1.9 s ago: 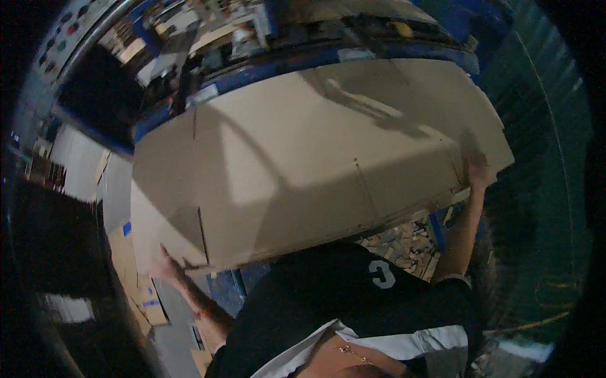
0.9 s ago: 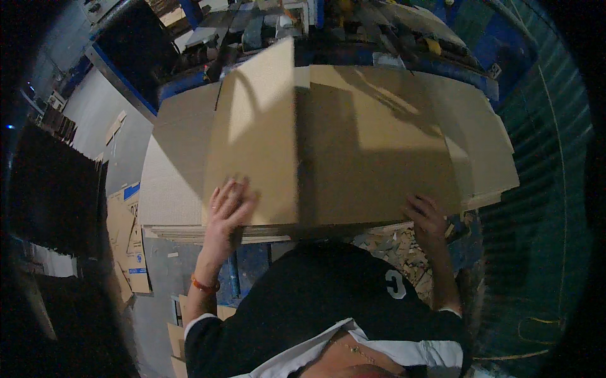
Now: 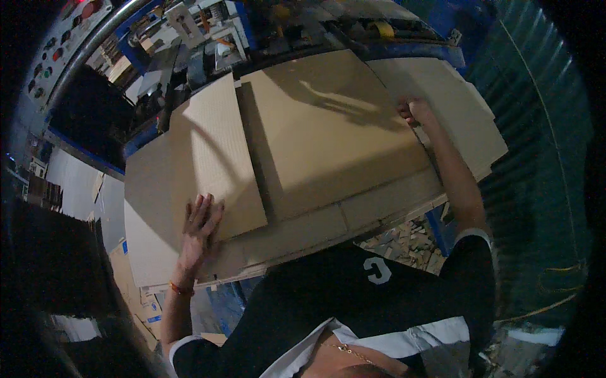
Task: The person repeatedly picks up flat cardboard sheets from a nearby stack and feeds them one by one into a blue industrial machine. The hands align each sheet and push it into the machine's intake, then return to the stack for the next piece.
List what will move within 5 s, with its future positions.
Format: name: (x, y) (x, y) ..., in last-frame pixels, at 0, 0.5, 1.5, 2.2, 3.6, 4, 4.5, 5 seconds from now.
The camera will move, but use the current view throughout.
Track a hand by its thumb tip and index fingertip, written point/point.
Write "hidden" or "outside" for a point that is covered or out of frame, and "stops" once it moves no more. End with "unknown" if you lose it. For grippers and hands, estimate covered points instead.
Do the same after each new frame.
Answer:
flat brown cardboard sheet: (289, 140) (279, 140) (257, 59) hidden hidden hidden hidden hidden
flat brown cardboard sheet: (317, 225) (317, 225) (317, 225) (293, 161) (266, 118) (261, 89) hidden hidden
flat brown cardboard sheet: hidden hidden hidden hidden (304, 191) (304, 191) (329, 157) (299, 168)
left hand: (217, 233)/(223, 205) (223, 240)/(227, 207) (169, 188)/(144, 176) (132, 263)/(117, 272) (206, 190)/(210, 168) (197, 141)/(192, 119) (151, 245)/(142, 245) (143, 271)/(139, 269)
right hand: (405, 99)/(401, 103) (391, 99)/(396, 95) (403, 120)/(414, 99) (492, 132)/(499, 124) (349, 156)/(341, 123) (319, 108)/(322, 88) (458, 145)/(482, 148) (494, 127)/(499, 122)

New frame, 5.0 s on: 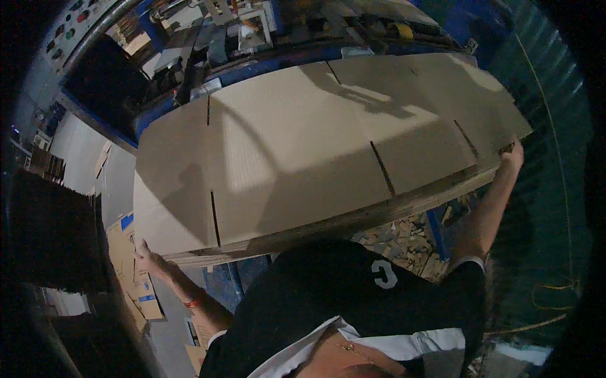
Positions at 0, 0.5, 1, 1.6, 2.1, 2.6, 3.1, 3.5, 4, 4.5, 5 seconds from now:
flat brown cardboard sheet: (317, 146) (284, 157) (297, 140) (282, 56) hidden hidden hidden hidden hidden hidden hidden
flat brown cardboard sheet: hidden hidden hidden (320, 145) (319, 149) (309, 133) (312, 154) (299, 120) (283, 61) hidden hidden
flat brown cardboard sheet: hidden hidden hidden hidden hidden hidden hidden hidden (316, 151) (322, 142) (307, 133)
left hand: (142, 243)/(137, 241) (155, 232)/(150, 223) (231, 217)/(239, 193) (188, 133)/(170, 112) (164, 243)/(149, 240) (132, 227)/(132, 215) (228, 239)/(234, 219) (221, 203)/(225, 177) (210, 117)/(192, 94) (165, 240)/(147, 241) (132, 232)/(133, 225)
right hand: (501, 136)/(506, 132) (443, 198)/(443, 188) (390, 194)/(384, 171) (389, 98)/(398, 85) (478, 141)/(484, 139) (511, 137)/(511, 135) (403, 218)/(396, 212) (382, 173)/(376, 143) (351, 98)/(353, 78) (475, 154)/(487, 162) (503, 140)/(509, 134)

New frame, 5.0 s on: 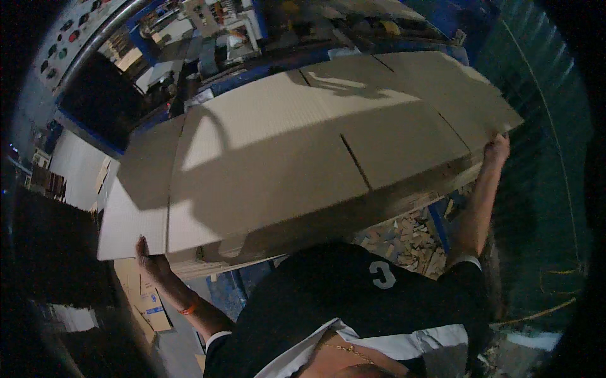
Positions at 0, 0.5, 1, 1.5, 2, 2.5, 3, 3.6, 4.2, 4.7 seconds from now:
flat brown cardboard sheet: (298, 137) (298, 158) (276, 102) (260, 47) hidden hidden hidden hidden hidden hidden
flat brown cardboard sheet: hidden hidden (303, 183) (303, 183) (293, 151) (295, 166) (290, 140) (275, 55) hidden hidden
flat brown cardboard sheet: hidden hidden hidden hidden hidden hidden hidden (310, 147) (302, 152) (294, 158)
left hand: (135, 245)/(136, 238) (225, 244)/(232, 225) (215, 174)/(209, 149) (156, 220)/(140, 216) (134, 252)/(129, 249) (191, 255)/(180, 236) (223, 224)/(221, 199) (169, 172)/(145, 160) (134, 242)/(115, 248) (133, 250)/(132, 238)
right hand: (498, 128)/(503, 122) (394, 210)/(384, 204) (368, 132)/(362, 110) (450, 133)/(463, 120) (489, 136)/(488, 134) (422, 208)/(420, 195) (391, 180)/(379, 159) (393, 112)/(404, 88) (456, 134)/(469, 134) (499, 140)/(505, 128)

